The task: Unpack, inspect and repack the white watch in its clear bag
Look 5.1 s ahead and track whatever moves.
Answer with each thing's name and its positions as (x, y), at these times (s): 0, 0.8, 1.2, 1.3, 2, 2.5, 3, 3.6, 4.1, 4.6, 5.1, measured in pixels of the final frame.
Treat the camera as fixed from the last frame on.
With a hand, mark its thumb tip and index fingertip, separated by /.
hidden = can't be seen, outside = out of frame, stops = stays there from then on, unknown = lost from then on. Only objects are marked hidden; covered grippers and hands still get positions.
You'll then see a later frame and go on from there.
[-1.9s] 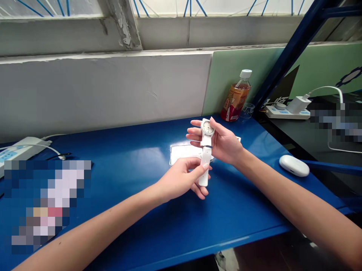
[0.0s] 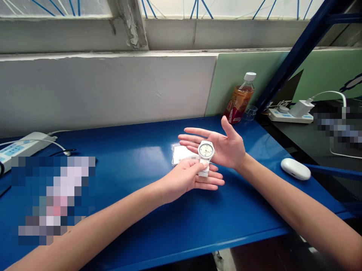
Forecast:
clear plastic bag with white paper insert: (186, 154) (197, 156) (197, 157) (197, 157) (196, 154) stops
left hand: (214, 163)/(220, 172) (192, 151)/(199, 142) (201, 165)/(195, 141) (200, 165)/(195, 143) (199, 162)/(195, 147) (199, 163)/(195, 147) (199, 163)/(194, 147) (198, 163)/(193, 146) stops
right hand: (222, 115)/(187, 131) (205, 148)/(198, 144) (212, 144)/(207, 144) (217, 143)/(212, 144) (211, 156)/(202, 150) (213, 156)/(202, 153) (207, 156)/(201, 152) (210, 158)/(201, 157) (210, 159)/(197, 157) (211, 150)/(206, 149) (205, 160)/(197, 150)

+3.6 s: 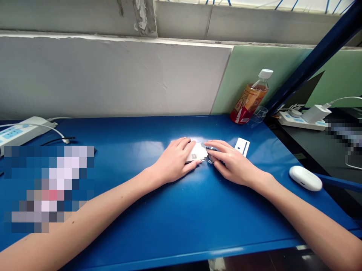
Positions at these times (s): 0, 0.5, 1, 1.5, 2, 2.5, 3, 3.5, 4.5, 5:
white wristwatch: hidden hidden (209, 152) hidden hidden hidden hidden (201, 153) (206, 155) (200, 154)
clear plastic bag with white paper insert: (197, 153) (197, 153) (198, 153) (197, 154) (196, 154) (197, 155) (198, 153) (199, 156) (204, 163) (200, 160)
left hand: (201, 162)/(196, 144) (201, 162)/(198, 145) (200, 166)/(198, 143) (199, 165)/(197, 143) (199, 165)/(197, 143) (199, 165)/(198, 144) (199, 163)/(199, 144) (194, 162)/(201, 140) (201, 182)/(206, 142) (200, 174)/(200, 143)
right hand: (213, 158)/(204, 156) (213, 160)/(200, 156) (216, 150)/(210, 148) (208, 160)/(200, 149) (206, 163)/(198, 149) (204, 164)/(198, 150) (211, 152)/(202, 145) (214, 151)/(208, 150) (212, 144)/(209, 143) (207, 161)/(202, 144)

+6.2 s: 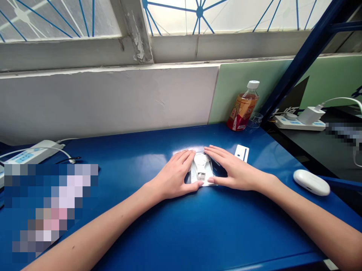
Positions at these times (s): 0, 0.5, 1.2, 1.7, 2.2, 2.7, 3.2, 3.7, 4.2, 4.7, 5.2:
left hand: (202, 185)/(198, 154) (204, 187)/(198, 154) (205, 186)/(198, 153) (204, 186)/(195, 151) (193, 165)/(192, 153) (197, 177)/(193, 155) (195, 182)/(191, 156) (194, 182)/(190, 156) (193, 180)/(191, 153) (192, 173)/(192, 156) (186, 166)/(190, 150)
right hand: (209, 182)/(203, 151) (210, 183)/(204, 151) (210, 176)/(204, 150) (211, 179)/(203, 150) (215, 161)/(217, 167) (214, 174)/(205, 153) (215, 176)/(207, 154) (214, 176)/(207, 153) (214, 174)/(208, 153) (215, 177)/(206, 155) (214, 157)/(211, 155)

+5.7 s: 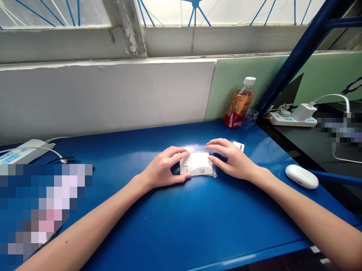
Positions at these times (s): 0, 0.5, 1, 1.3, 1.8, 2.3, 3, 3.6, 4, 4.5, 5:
left hand: (189, 174)/(192, 156) (188, 174)/(193, 159) (188, 176)/(191, 159) (190, 176)/(192, 156) (190, 180)/(192, 157) (191, 177)/(193, 152) (200, 176)/(198, 154) stops
right hand: (209, 159)/(203, 151) (206, 171)/(197, 158) (208, 179)/(198, 155) (207, 176)/(198, 156) (208, 179)/(201, 151) (208, 176)/(202, 153) (208, 169)/(202, 157) (209, 162)/(202, 159) (212, 161)/(205, 160) (214, 160)/(208, 163) (212, 169)/(204, 161)

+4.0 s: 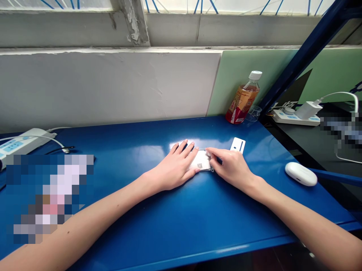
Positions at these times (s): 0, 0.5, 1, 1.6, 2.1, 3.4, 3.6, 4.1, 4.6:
white wristwatch: hidden hidden (214, 157) (212, 151) (214, 153) (231, 125) (225, 129) (205, 130) (186, 137)
left hand: (200, 170)/(199, 150) (198, 170)/(198, 148) (201, 169)/(197, 152) (197, 165)/(194, 150) (197, 167)/(194, 150) (199, 169)/(194, 146) (196, 161)/(188, 137) (201, 153)/(205, 153) (196, 146)/(209, 155)
right hand: (213, 156)/(205, 154) (214, 154)/(208, 157) (212, 164)/(204, 155) (219, 154)/(215, 149) (211, 162)/(205, 150) (239, 123)/(235, 122) (231, 129)/(229, 127) (201, 127)/(205, 130) (185, 111)/(168, 125)

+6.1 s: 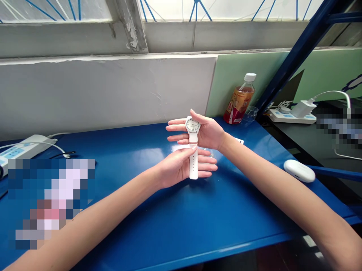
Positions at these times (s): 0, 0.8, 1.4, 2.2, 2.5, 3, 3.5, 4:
white wristwatch: (193, 135) (192, 134) (192, 135) (193, 128) (194, 132) (194, 132) (193, 134) (194, 136)
left hand: (198, 146)/(211, 155) (197, 146)/(211, 153) (196, 146)/(209, 152) (203, 145)/(207, 147) (200, 143)/(209, 147) (202, 146)/(211, 152) stops
right hand: (188, 112)/(169, 124) (197, 100)/(169, 123) (195, 108)/(167, 121) (191, 104)/(178, 110) (189, 102)/(186, 112) (186, 121)/(172, 118) (187, 116)/(171, 124) (187, 117)/(170, 125)

